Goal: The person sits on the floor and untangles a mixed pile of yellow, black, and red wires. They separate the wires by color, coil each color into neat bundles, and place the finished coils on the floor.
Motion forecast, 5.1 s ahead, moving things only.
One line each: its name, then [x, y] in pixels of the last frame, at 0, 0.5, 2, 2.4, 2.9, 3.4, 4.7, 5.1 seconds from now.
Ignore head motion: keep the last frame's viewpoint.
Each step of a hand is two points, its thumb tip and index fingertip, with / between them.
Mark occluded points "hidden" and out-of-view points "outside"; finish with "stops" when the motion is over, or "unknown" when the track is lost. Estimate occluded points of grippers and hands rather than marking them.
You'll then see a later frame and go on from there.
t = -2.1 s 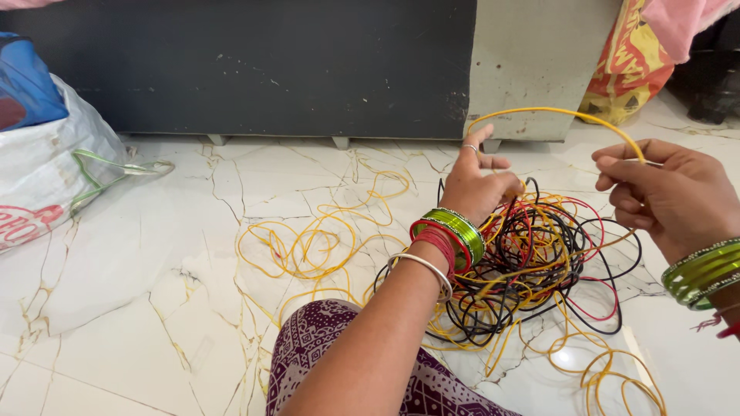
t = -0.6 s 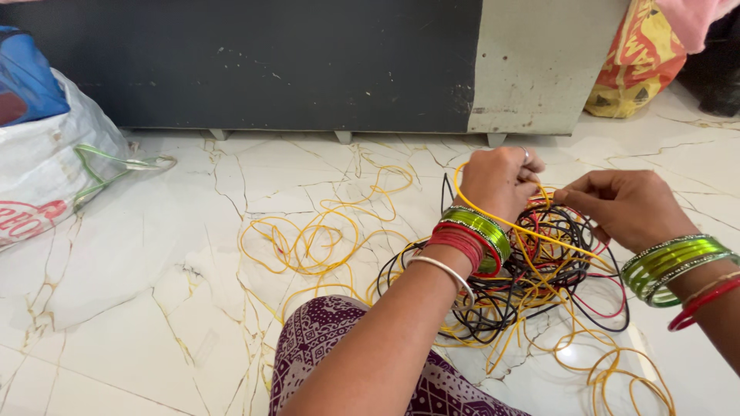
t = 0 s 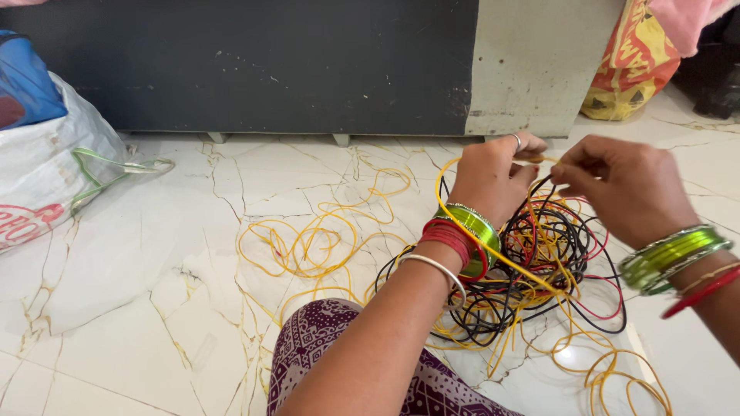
long yellow wire: [546, 161] [572, 131] [588, 62] [591, 89] outside [598, 104] outside outside
left hand: [538, 164]/[545, 146] [549, 167]/[550, 138] [574, 93]/[573, 74] [602, 94]/[629, 83] outside [603, 100]/[610, 100] outside outside
right hand: [559, 169]/[563, 169] [596, 114]/[608, 125] [643, 62]/[635, 74] [700, 3]/[688, 5] [582, 161]/[570, 155] [633, 32]/[628, 65] outside outside

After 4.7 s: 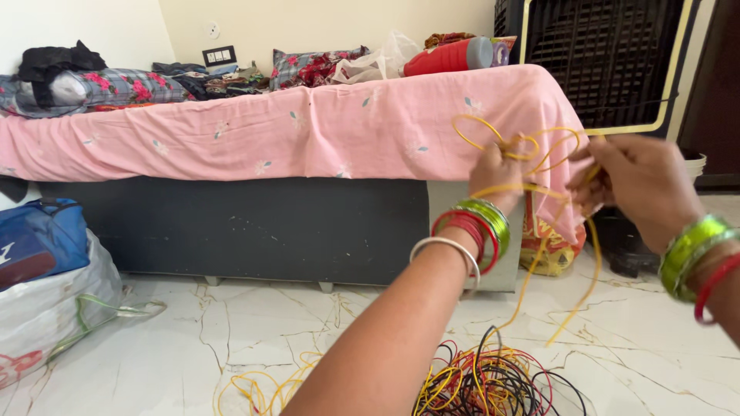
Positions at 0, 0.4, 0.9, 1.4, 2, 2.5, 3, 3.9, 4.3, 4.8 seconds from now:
long yellow wire: [538, 153] [544, 150] [536, 61] [532, 175] [530, 128] [493, 126] [535, 182] [477, 169] [494, 186] [483, 138]
left hand: [524, 142]/[528, 142] [528, 143]/[539, 159] [525, 53]/[539, 77] [524, 174]/[530, 181] [516, 122]/[527, 142] [473, 109]/[483, 122] [530, 181]/[543, 206] [451, 165]/[464, 176] [489, 199]/[497, 210] [474, 133]/[480, 148]
right hand: [596, 142]/[576, 162] [581, 144]/[584, 142] [520, 250]/[523, 283] [571, 146]/[563, 172] [543, 199]/[545, 194] [543, 216]/[537, 239] [552, 140]/[541, 168] [547, 182]/[535, 205] [524, 167]/[522, 181] [481, 273]/[484, 286]

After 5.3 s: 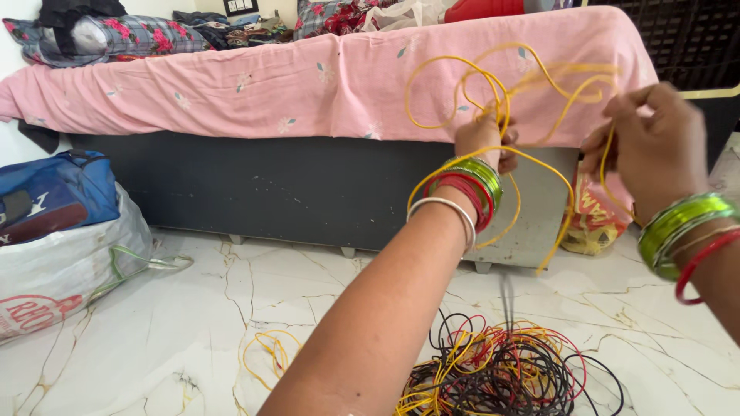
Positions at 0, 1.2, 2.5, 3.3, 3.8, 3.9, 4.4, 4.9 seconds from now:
long yellow wire: [509, 110] outside outside outside outside outside outside outside
left hand: [494, 104]/[510, 120] [717, 387]/[725, 395] outside [650, 394]/[660, 402] [640, 387]/[650, 395] [647, 395]/[658, 402] outside [654, 360]/[642, 387]
right hand: [614, 103]/[611, 115] outside [702, 412]/outside outside outside outside outside outside

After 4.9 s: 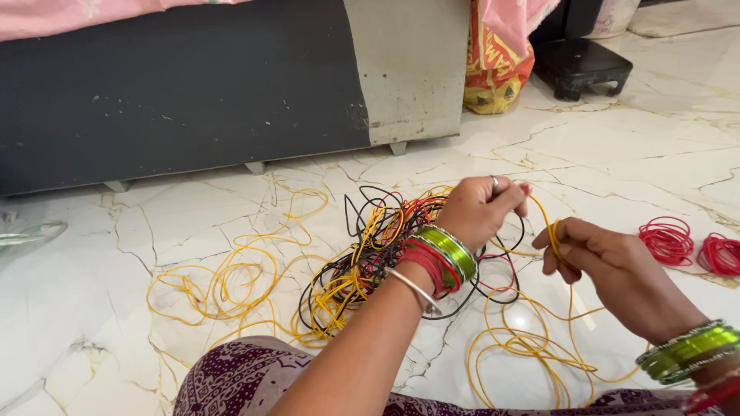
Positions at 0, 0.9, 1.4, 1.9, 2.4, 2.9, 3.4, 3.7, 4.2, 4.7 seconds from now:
long yellow wire: [543, 324] [529, 322] [538, 302] [569, 211] [599, 214] [597, 185] [564, 240] [562, 239] [646, 174] [592, 199]
left hand: [530, 187]/[522, 216] [515, 216]/[500, 232] [535, 241]/[533, 263] [530, 217]/[532, 241] [506, 235]/[510, 242] [548, 252]/[563, 270] [518, 232]/[524, 247] [530, 223]/[531, 243] [546, 242]/[561, 254] [554, 231]/[559, 259]
right hand: [559, 245]/[545, 249] [547, 258]/[531, 280] [560, 208]/[559, 198] [595, 177]/[555, 183] [581, 230]/[579, 229] [622, 165]/[586, 158] [570, 234]/[565, 253] [606, 217]/[566, 243] [619, 191]/[614, 184] [622, 178]/[579, 171]

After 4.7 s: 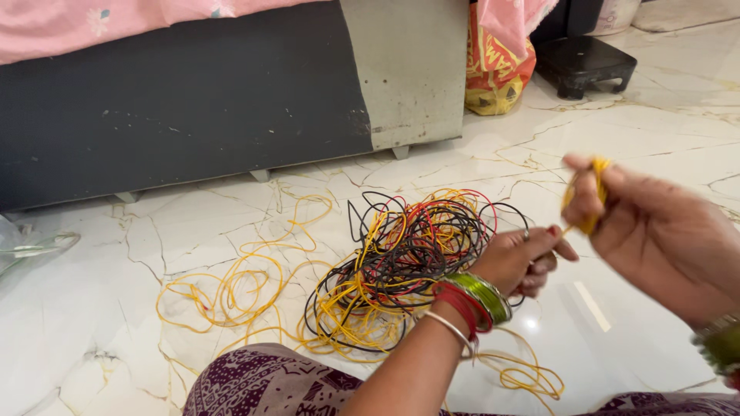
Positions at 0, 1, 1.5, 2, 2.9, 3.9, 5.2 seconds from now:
long yellow wire: [590, 196] [630, 167] [557, 263] [642, 150] [629, 159] [581, 233] [569, 260]
left hand: [553, 230]/[560, 257] [561, 245]/[572, 266] [518, 178]/[522, 197] [569, 235]/[567, 254] [567, 243]/[563, 264] [550, 237]/[552, 253] [526, 201]/[524, 213]
right hand: [618, 174]/[576, 169] [657, 140]/[614, 136] [559, 236]/[531, 266] [602, 161]/[598, 166] [601, 167]/[594, 165] [563, 247]/[562, 237] [576, 224]/[559, 278]

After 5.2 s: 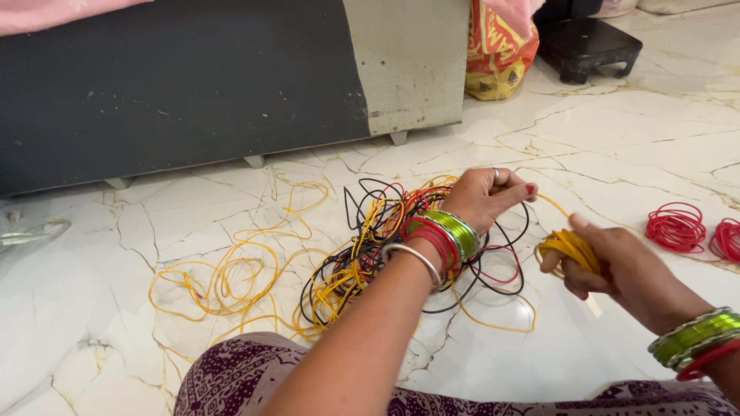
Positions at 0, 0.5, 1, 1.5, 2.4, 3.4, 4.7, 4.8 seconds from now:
long yellow wire: [569, 251] [593, 204] [572, 252] [620, 179] [585, 214] [554, 221] [629, 230] [647, 227]
left hand: [527, 190]/[524, 203] [562, 237]/[576, 238] [541, 205]/[536, 212] [555, 246]/[570, 256] [555, 225]/[570, 225] [530, 211]/[539, 217] [593, 222]/[594, 219] [609, 221]/[615, 219]
right hand: [578, 214]/[558, 269] [625, 174]/[585, 181] [580, 232]/[553, 263] [623, 162]/[591, 163] [625, 174]/[602, 196] [562, 179]/[548, 196] [642, 221]/[626, 247] [642, 226]/[636, 236]

